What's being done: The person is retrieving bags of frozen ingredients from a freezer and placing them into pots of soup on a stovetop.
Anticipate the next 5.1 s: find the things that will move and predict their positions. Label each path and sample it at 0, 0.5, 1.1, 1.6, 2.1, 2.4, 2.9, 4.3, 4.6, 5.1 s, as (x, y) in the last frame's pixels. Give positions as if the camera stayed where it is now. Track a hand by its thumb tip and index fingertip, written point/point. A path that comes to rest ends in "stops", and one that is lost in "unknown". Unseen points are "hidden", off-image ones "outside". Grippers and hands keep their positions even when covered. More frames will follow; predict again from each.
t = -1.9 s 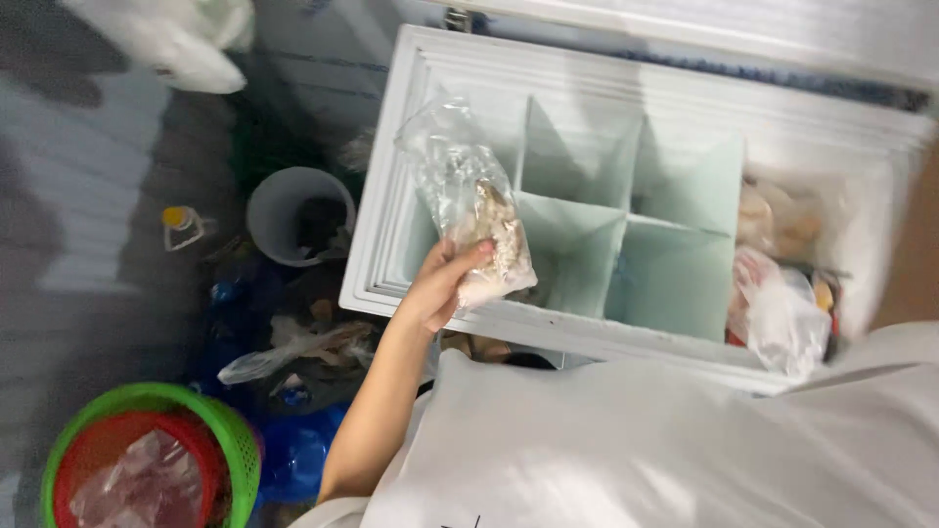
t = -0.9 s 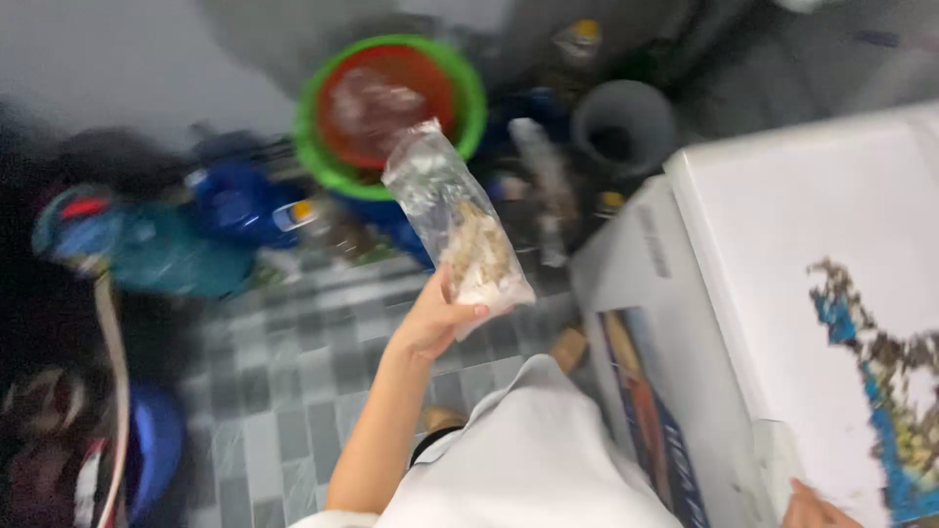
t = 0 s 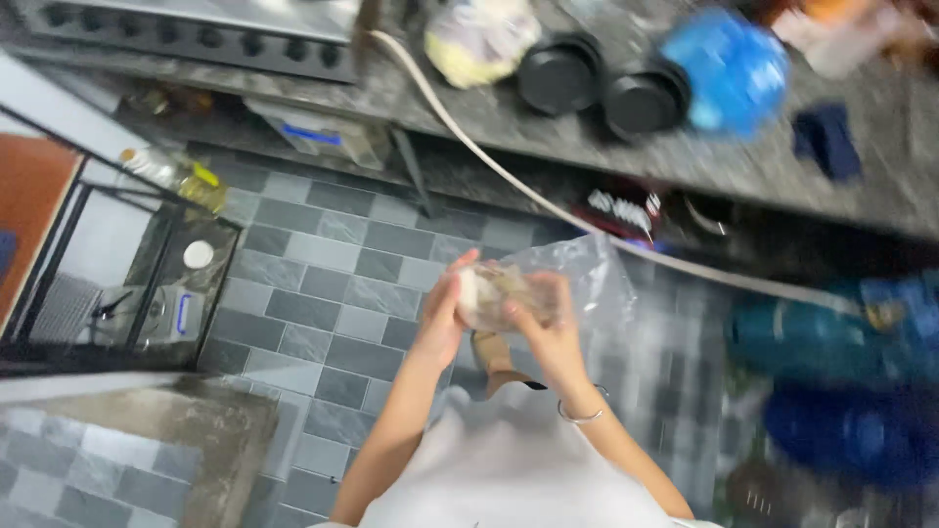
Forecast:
clear plastic bag of frozen seafood: (540, 290) (307, 56) outside (216, 9) (205, 2) (211, 7) (219, 3) (253, 25) (255, 28) (332, 56)
left hand: (452, 278)/(475, 254) (223, 43)/(242, 41) outside (198, 13)/(201, 10) (183, 3)/outside (193, 9)/(203, 4) (206, 6)/outside (226, 15)/(243, 6) (234, 20)/(253, 14) (277, 56)/(300, 48)
right hand: (519, 307)/(535, 276) outside/(315, 8) outside outside outside outside/(247, 2) outside (268, 25)/(278, 30) (255, 23)/(274, 27) (343, 68)/(354, 66)

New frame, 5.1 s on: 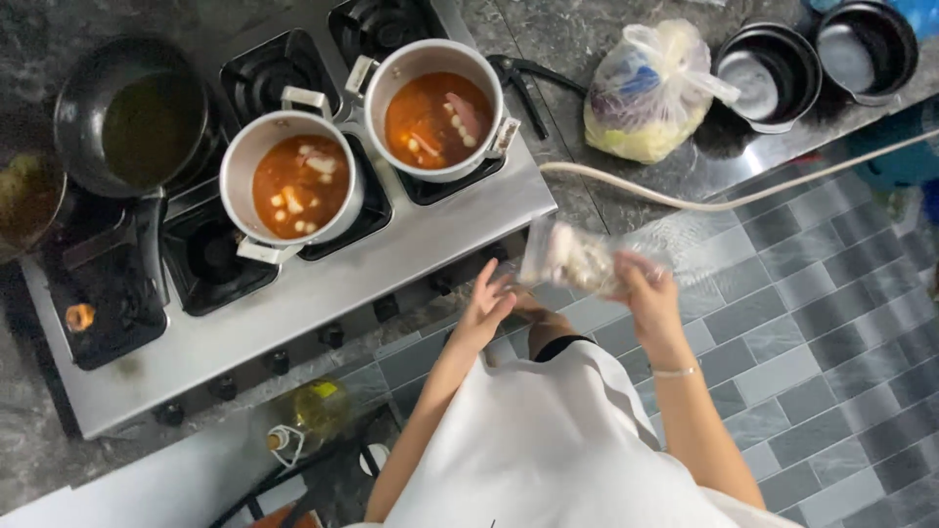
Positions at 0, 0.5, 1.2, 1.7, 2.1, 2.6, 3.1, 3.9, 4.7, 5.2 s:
clear plastic bag of frozen seafood: (587, 260) (563, 123) (569, 131) stops
long-handled metal mesh strainer: hidden hidden outside outside outside (754, 110) outside outside (926, 117) (646, 273)
translucent plastic measuring cup: hidden outside outside outside outside outside outside outside (782, 74) (502, 338)
left hand: (513, 299)/(492, 262) (574, 244)/(568, 231) (678, 154)/(667, 148) (794, 6)/outside outside/(922, 51) (810, 167)/(813, 173) outside outside (855, 131)/(816, 121) (539, 389)/(543, 368)
right hand: (624, 267)/(616, 252) (589, 140)/(586, 130) outside outside outside (907, 219)/(914, 172) outside outside (820, 55)/(814, 60) (674, 158)/(625, 203)

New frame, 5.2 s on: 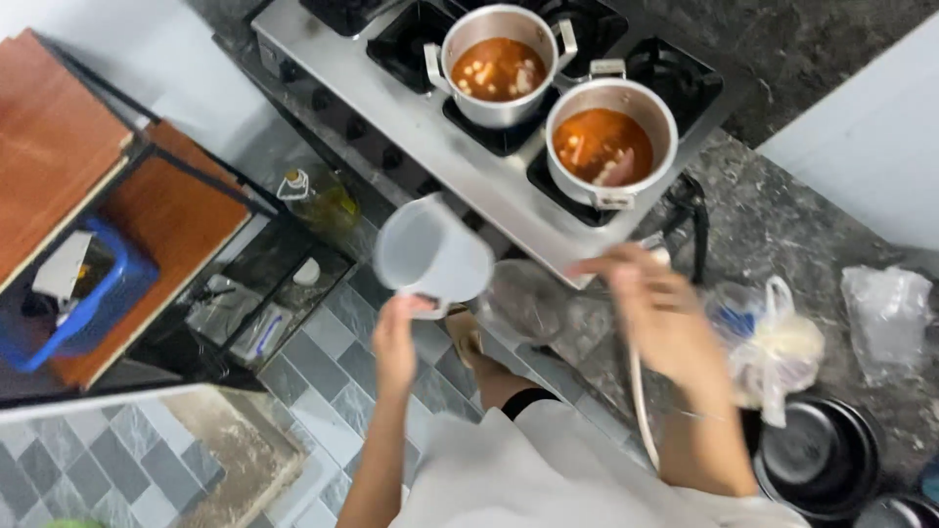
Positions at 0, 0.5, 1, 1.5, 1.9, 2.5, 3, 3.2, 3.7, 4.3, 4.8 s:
long-handled metal mesh strainer: (525, 301) outside (495, 9) (473, 37) (489, 46) (509, 38) outside outside outside outside (485, 27)
translucent plastic measuring cup: (433, 255) (326, 159) (351, 99) (355, 94) (358, 63) outside outside outside outside outside (355, 50)
sausage slices and small white balls: (494, 73) (494, 73) (494, 73) (478, 65) (490, 65) (509, 62) outside outside outside (420, 6) (376, 92)
left hand: (402, 303)/(423, 306) (315, 188)/(325, 205) (328, 111)/(325, 132) (332, 102)/(322, 120) (338, 73)/(332, 95) outside outside outside outside outside (312, 62)/(323, 90)
right hand: (627, 258)/(580, 265) (530, 93)/(525, 91) (469, 113)/(468, 97) (501, 105)/(488, 106) (547, 118)/(537, 118) (586, 129)/(561, 130) (558, 27)/(533, 59) (478, 17)/(478, 64) (427, 82)/(432, 88) (478, 102)/(479, 102) (477, 110)/(474, 120)

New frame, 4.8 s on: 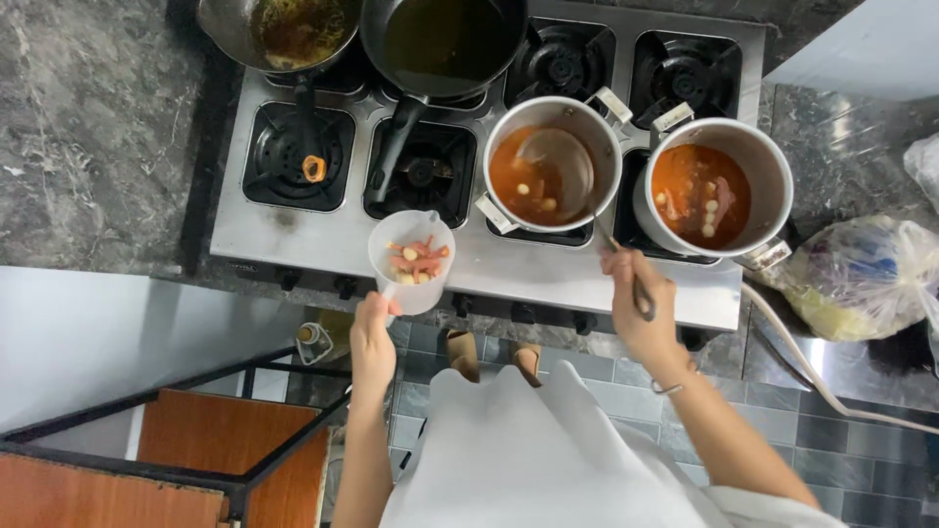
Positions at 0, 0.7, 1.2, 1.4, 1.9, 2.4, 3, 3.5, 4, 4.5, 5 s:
long-handled metal mesh strainer: (555, 167) (582, 158) (507, 127) (474, 118) (570, 141) (527, 170) (591, 156) (474, 149) (460, 161) (583, 167) outside
translucent plastic measuring cup: (411, 260) (440, 236) (476, 189) (446, 182) (413, 213) (420, 251) (413, 236) (443, 199) (435, 209) (410, 236) (712, 299)
sausage slices and small white balls: (417, 260) (442, 237) (487, 174) (451, 177) (415, 212) (421, 248) (415, 237) (452, 188) (439, 199) (419, 230) (731, 298)
left hand: (374, 301)/(394, 314) (404, 267)/(409, 273) (425, 202)/(432, 225) (399, 211)/(408, 233) (372, 245)/(386, 260) (383, 280)/(397, 293) (371, 272)/(385, 286) (398, 212)/(403, 231) (394, 223)/(401, 240) (372, 279)/(386, 286) (655, 335)/(665, 336)
right hand: (610, 264)/(605, 272) (701, 262)/(677, 277) (617, 352)/(611, 345) (568, 360)/(577, 348) (615, 282)/(609, 287) (588, 256)/(575, 267) (685, 276)/(661, 285) (585, 364)/(581, 361) (538, 362)/(545, 367) (625, 326)/(625, 333) outside

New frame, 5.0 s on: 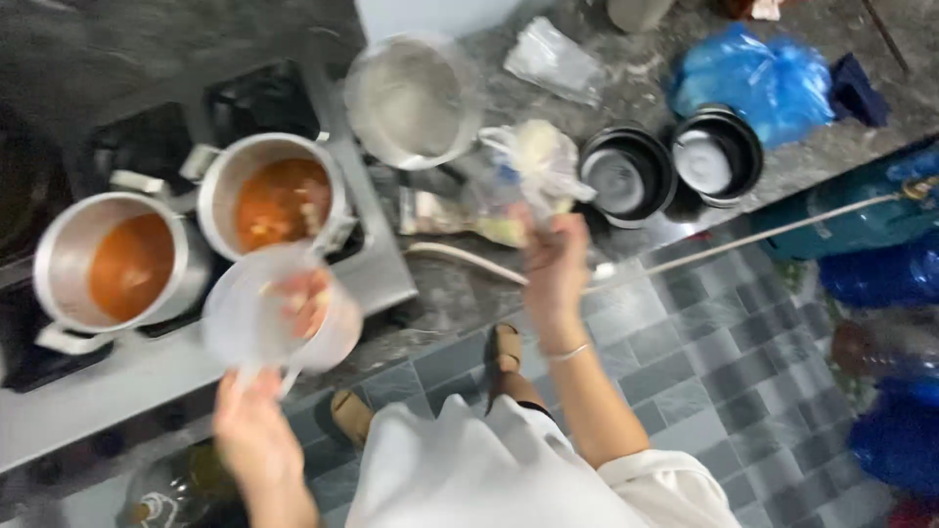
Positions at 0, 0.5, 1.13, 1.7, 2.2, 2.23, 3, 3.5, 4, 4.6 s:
clear plastic bag of frozen seafood: (437, 210) (437, 210) (452, 218) (491, 204) (443, 210) (431, 211) outside outside outside outside
long-handled metal mesh strainer: (414, 100) (615, 174) stops
translucent plastic measuring cup: (282, 312) (460, 71) (460, 95) stops
sausage slices and small white balls: (302, 301) (465, 69) (459, 92) stops
left hand: (233, 378)/(256, 370) (454, 118)/(459, 120) (434, 209)/(403, 190) (443, 207)/(453, 210) (378, 201)/(386, 195) (356, 201)/(365, 194) outside outside outside outside
right hand: (565, 227)/(555, 235) (703, 223)/(692, 226) (567, 257)/(560, 257) (519, 209)/(504, 215) (508, 186)/(463, 186) (492, 183)/(446, 188) (103, 260)/(117, 238) (79, 276)/(121, 240) (36, 309)/(61, 268) (54, 272)/(82, 257)

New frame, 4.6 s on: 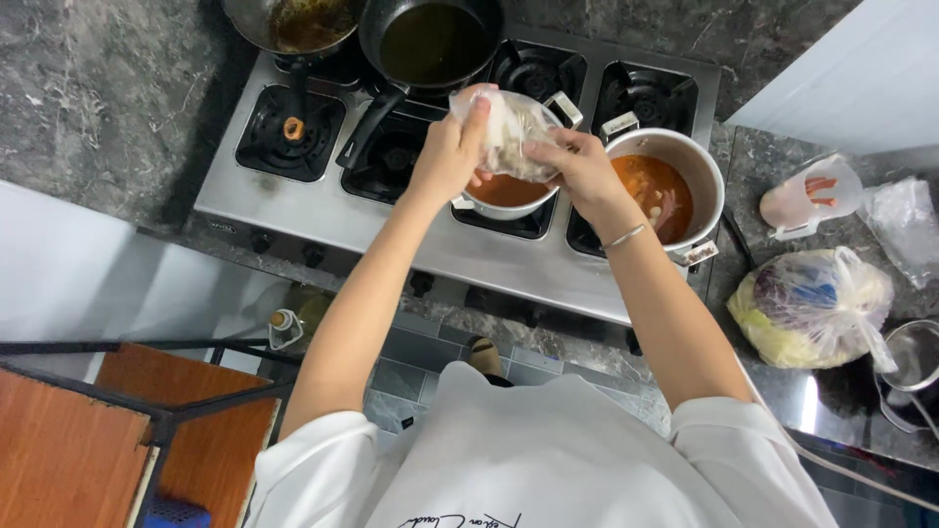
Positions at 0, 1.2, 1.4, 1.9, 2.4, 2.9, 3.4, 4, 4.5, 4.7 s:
clear plastic bag of frozen seafood: (506, 132) (594, 167) (761, 265) outside outside outside (909, 284) (808, 268) (780, 275) (786, 279)
left hand: (478, 99)/(487, 86) (559, 194)/(550, 162) (703, 278)/(693, 252) (729, 330)/(718, 314) (754, 349)/(735, 334) (783, 356)/(771, 345) (787, 292)/(777, 274) (753, 263)/(744, 255) (744, 273)/(740, 233) (777, 272)/(763, 233)
right hand: (530, 147)/(532, 145) (706, 238)/(683, 233) (793, 289)/(772, 284) outside outside outside outside (922, 301)/(875, 275) (853, 299)/(853, 276) (867, 296)/(837, 286)

